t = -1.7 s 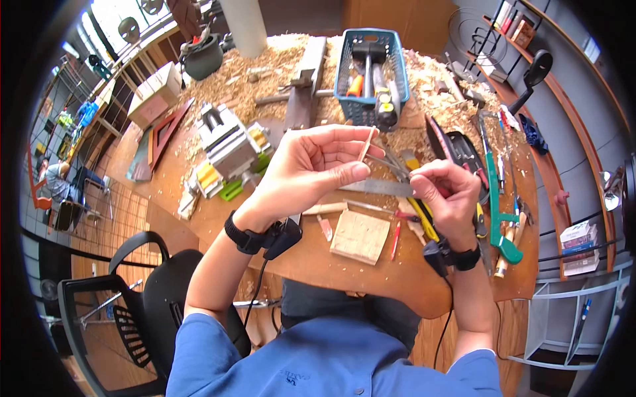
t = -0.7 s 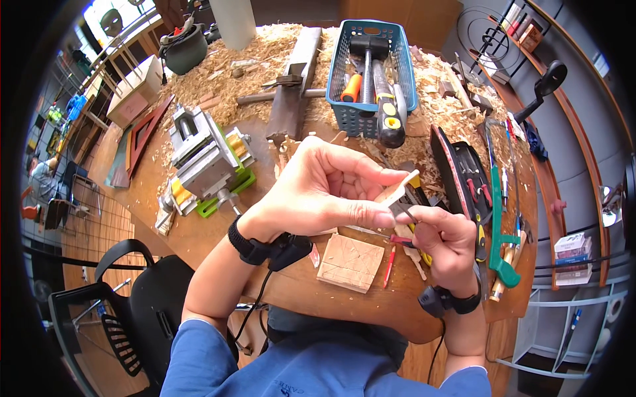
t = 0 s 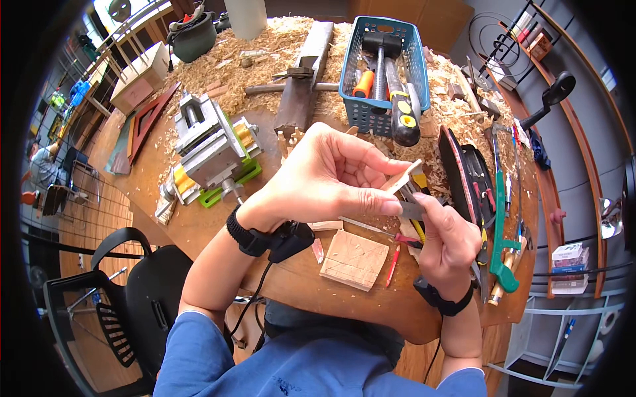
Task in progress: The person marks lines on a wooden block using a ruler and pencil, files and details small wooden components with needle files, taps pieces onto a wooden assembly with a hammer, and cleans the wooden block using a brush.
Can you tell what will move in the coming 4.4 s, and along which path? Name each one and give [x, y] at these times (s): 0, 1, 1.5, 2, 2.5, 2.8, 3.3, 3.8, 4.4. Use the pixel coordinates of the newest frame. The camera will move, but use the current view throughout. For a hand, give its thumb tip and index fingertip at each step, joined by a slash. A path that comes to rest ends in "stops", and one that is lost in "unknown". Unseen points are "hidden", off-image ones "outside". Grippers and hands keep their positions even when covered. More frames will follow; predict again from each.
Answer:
needle file with red and black handle: [418, 204] [413, 208] [421, 204] [420, 191] [415, 221] [424, 201] [419, 204] [413, 210] [414, 215]
left hand: [397, 215]/[404, 173] [394, 217]/[403, 172] [397, 217]/[404, 174] [400, 202]/[405, 167] [391, 222]/[401, 183] [394, 209]/[398, 174] [393, 210]/[397, 179] [393, 215]/[399, 185] [392, 213]/[403, 185]
right hand: [430, 209]/[419, 194] [417, 218]/[409, 198] [432, 221]/[423, 197] [423, 206]/[420, 183] [415, 231]/[405, 224] [436, 222]/[433, 196] [420, 210]/[423, 197] [405, 221]/[404, 219] [406, 225]/[405, 223]

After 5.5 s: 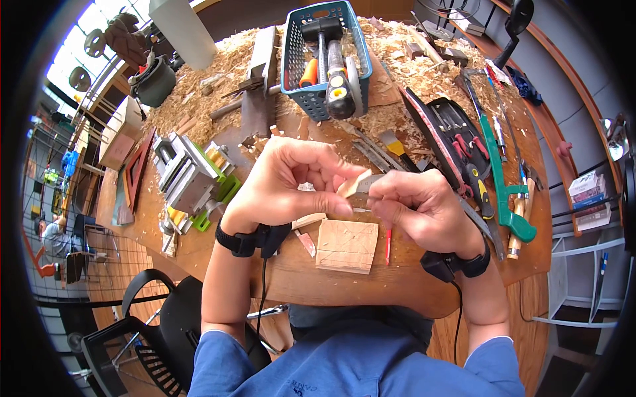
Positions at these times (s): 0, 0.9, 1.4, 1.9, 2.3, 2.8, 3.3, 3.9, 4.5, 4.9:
small flat wooden piece with a peg end: [353, 185] [353, 174] [357, 174] [355, 169] [351, 162] [366, 182] [355, 159] [356, 157] [364, 157] [365, 164]
needle file with red and black handle: [376, 195] [377, 183] [379, 181] [380, 177] [380, 177] [382, 175] stops
left hand: [347, 215]/[351, 177] [352, 194]/[347, 169] [355, 204]/[347, 173] [355, 199]/[344, 175] [357, 193]/[342, 171] [363, 199]/[350, 186] [352, 179]/[353, 151] [352, 176]/[344, 163] [356, 178]/[350, 165] [356, 182]/[356, 157]
right hand: [376, 206]/[374, 200] [379, 190]/[376, 178] [377, 184]/[379, 176] [373, 184]/[379, 176] [379, 175]/[381, 172] [382, 172]/[384, 173] [388, 170]/[380, 162] [377, 178]/[367, 155] [381, 178]/[370, 160] [383, 176]/[383, 169]

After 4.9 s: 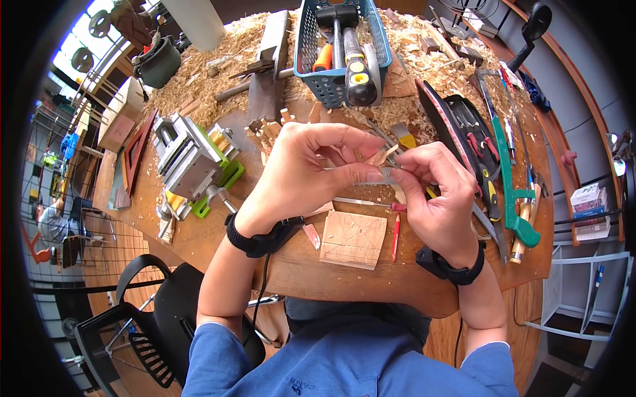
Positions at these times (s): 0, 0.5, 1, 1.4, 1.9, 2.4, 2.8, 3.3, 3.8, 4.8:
small flat wooden piece with a peg end: [382, 156] [382, 167] [364, 129] [362, 128] [352, 141] [352, 157] [350, 156] [360, 139] [359, 140] [356, 155]
needle file with red and black handle: [399, 166] [402, 162] [405, 159] [407, 165] [395, 169] [393, 179] [391, 174] [397, 163] [398, 163] [393, 170]
left hand: [371, 174]/[373, 148] [376, 186]/[381, 161] [363, 153]/[363, 126] [362, 153]/[361, 130] [346, 164]/[351, 134] [341, 177]/[354, 148] [340, 174]/[349, 143] [351, 170]/[354, 142] [350, 167]/[353, 141] [352, 175]/[353, 146]
right hand: [399, 170]/[400, 162] [398, 172]/[398, 170] [405, 161]/[411, 153] [410, 162]/[416, 161] [395, 179]/[396, 175] [397, 192]/[391, 193] [394, 181]/[388, 170] [413, 172]/[399, 151] [407, 169]/[399, 158] [398, 173]/[391, 164]

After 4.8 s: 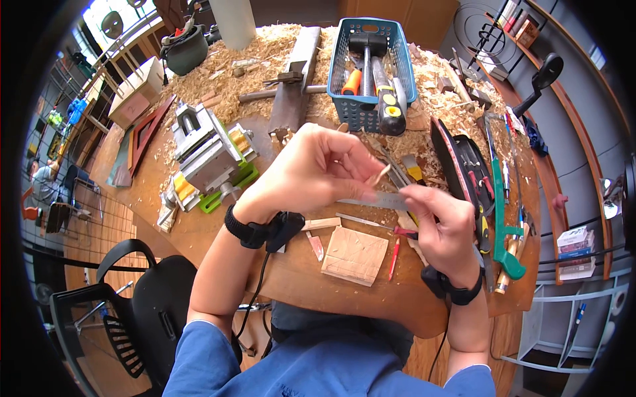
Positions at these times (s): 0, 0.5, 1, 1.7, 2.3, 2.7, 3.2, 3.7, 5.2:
small flat wooden piece with a peg end: [378, 178] [379, 182] [380, 178] [386, 177] [373, 153] [392, 182] [392, 190] [367, 241] [360, 268]
needle file with red and black handle: [406, 196] [402, 204] [403, 193] [412, 192] [428, 187] [423, 199] [416, 193] [409, 187] [396, 239]
left hand: [372, 194]/[376, 169] [372, 202]/[376, 178] [372, 199]/[377, 175] [380, 200]/[381, 175] [371, 169]/[376, 142] [391, 185]/[394, 162] [385, 170]/[384, 173] [364, 221]/[366, 218] [375, 260]/[373, 250]
right hand: [411, 199]/[406, 190] [410, 206]/[404, 195] [406, 198]/[401, 195] [415, 193]/[412, 188] [432, 184]/[436, 182] [397, 208]/[412, 188] [399, 203]/[405, 199] [414, 190]/[408, 165] [403, 233]/[415, 188]

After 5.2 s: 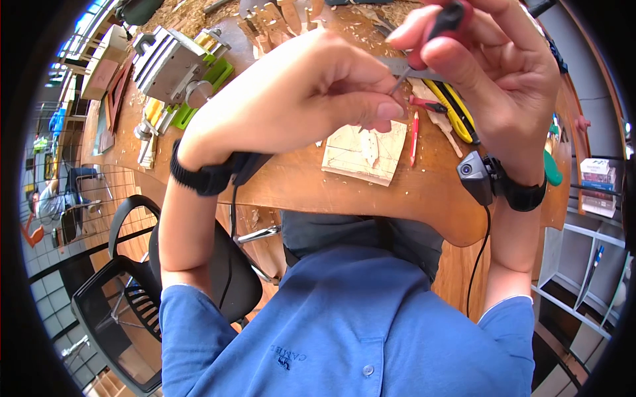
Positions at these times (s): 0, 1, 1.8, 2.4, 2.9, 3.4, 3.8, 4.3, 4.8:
needle file with red and black handle: [410, 67] [377, 87] [374, 90] [373, 92] [373, 94] [382, 112] [381, 102] [393, 117] [401, 112]
left hand: [386, 123]/[382, 112] [381, 142]/[378, 134] [382, 140]/[373, 134] [379, 138]/[373, 133] [365, 139]/[371, 135] [464, 86]/[440, 2] [349, 127]/[382, 71] [357, 131]/[370, 112] [372, 134]/[383, 110]
right hand: [419, 51]/outside [372, 113]/[389, 66] [369, 123]/[382, 74] [367, 123]/[381, 79] [365, 123]/[385, 81] [361, 120]/[360, 80] [359, 132]/[372, 88] [360, 139]/[384, 106] [356, 130]/[406, 106]

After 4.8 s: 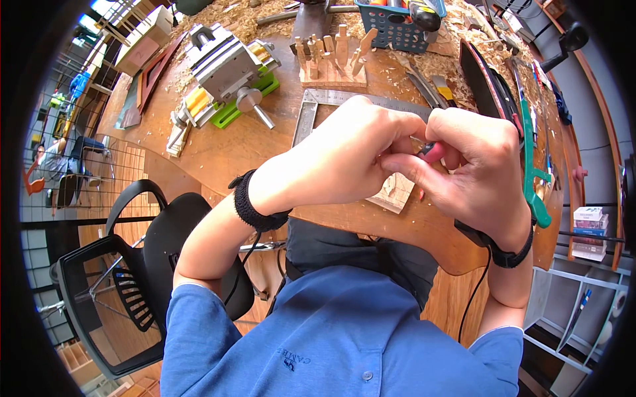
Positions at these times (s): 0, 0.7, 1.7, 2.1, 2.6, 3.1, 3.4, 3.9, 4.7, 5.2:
small flat wooden piece with a peg end: [392, 185] [392, 185] [392, 185] [392, 185] [392, 185] [392, 185] [392, 185] [386, 95] [439, 102] [433, 96]
needle file with red and black handle: [426, 153] hidden hidden hidden hidden hidden hidden [447, 128] [498, 104] [485, 113]
left hand: [399, 167]/[412, 149] [406, 179]/[424, 128] [508, 110]/[478, 86] [532, 143]/[495, 119] [551, 167]/[493, 153] [542, 136]/[471, 166] [461, 56]/[463, 67] [390, 93]/[403, 90] [449, 93]/[449, 80] [439, 75]/[432, 68]
right hand: [393, 161]/[433, 149] [319, 156]/[331, 55] [427, 223]/[417, 214] [444, 192]/[435, 185] [521, 248]/[514, 242] [502, 227]/[493, 221] [424, 163]/[417, 151] [460, 139]/[457, 133] [472, 91]/[467, 95] [452, 105]/[452, 112]

